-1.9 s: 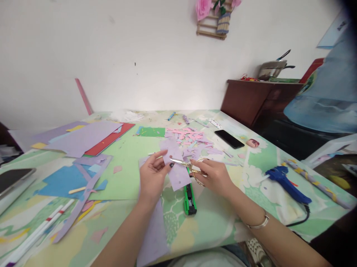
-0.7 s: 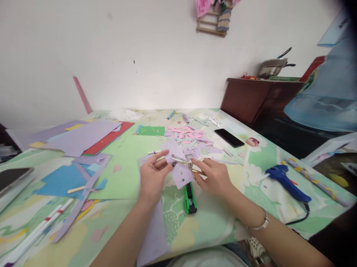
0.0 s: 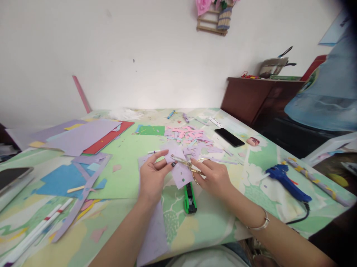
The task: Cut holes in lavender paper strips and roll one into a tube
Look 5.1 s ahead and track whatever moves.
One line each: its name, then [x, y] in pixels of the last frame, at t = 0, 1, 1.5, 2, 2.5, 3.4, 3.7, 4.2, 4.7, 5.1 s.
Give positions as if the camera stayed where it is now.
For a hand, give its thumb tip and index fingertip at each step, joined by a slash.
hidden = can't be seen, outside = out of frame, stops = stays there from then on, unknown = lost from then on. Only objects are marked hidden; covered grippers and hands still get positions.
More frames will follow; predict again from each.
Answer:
short lavender paper strip: [177, 165] [172, 158] [177, 156] [179, 164] [182, 166] [192, 186] stops
gold-handled scissors: [189, 165] [203, 154] [208, 156] [213, 161] stops
green utility knife: [190, 195] [190, 195] [190, 195] [189, 190] [203, 173] [232, 160] [234, 160] [229, 162] stops
left hand: [177, 161]/[168, 150] [173, 160]/[151, 140] [174, 161]/[173, 157] [173, 163]/[177, 162] [175, 168]/[180, 170] [179, 194]/[193, 188] [183, 193]/[192, 190] [183, 192]/[184, 192] [184, 191]/[184, 192] [185, 189]/[185, 191]
right hand: [198, 169]/[192, 162] [204, 160]/[205, 158] [212, 159]/[209, 158] [196, 177]/[185, 175] [211, 160]/[202, 153] [211, 153]/[212, 147] [210, 153]/[210, 148] [205, 157]/[194, 157] [204, 158]/[195, 159] [205, 158]/[196, 161]

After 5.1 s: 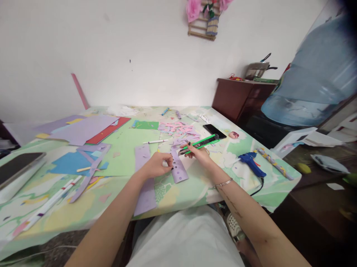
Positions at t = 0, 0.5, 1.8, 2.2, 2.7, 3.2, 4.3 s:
green utility knife: [200, 143] [201, 150] [196, 155] [196, 155] [196, 156] stops
left hand: [171, 168]/[171, 168] [170, 167]/[170, 167] [174, 168]/[175, 166] [174, 170]/[176, 167] [174, 170]/[176, 167] [175, 170]/[176, 168] [178, 165]/[183, 161]
right hand: [187, 144]/[181, 148] [181, 159]/[181, 159] [182, 171]/[180, 168] [183, 171]/[180, 169] [182, 171]/[179, 171] stops

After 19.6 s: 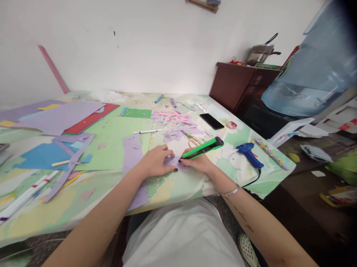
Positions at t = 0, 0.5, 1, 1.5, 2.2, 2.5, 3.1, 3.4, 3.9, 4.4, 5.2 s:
short lavender paper strip: [172, 162] [170, 165] [169, 166] [169, 166] [167, 168] [167, 169] [167, 171] [166, 172] [166, 171] [166, 170] [168, 168]
left hand: [175, 168]/[174, 158] [173, 168]/[175, 160] [174, 168]/[178, 162] [175, 168]/[179, 163] [172, 161]/[172, 159] [172, 165]/[175, 160] [174, 163]/[178, 163] [174, 163]/[177, 163] [173, 163]/[177, 164] [172, 161]/[176, 160] [174, 161]/[176, 158]
right hand: [181, 161]/[184, 162] [180, 161]/[184, 162] [181, 161]/[185, 162] [181, 161]/[185, 162] [181, 161]/[183, 161] [180, 159]/[182, 159] [179, 157]/[183, 158] [179, 157]/[183, 158] [179, 157]/[184, 159] [179, 156]/[181, 156] [178, 153]/[182, 156]

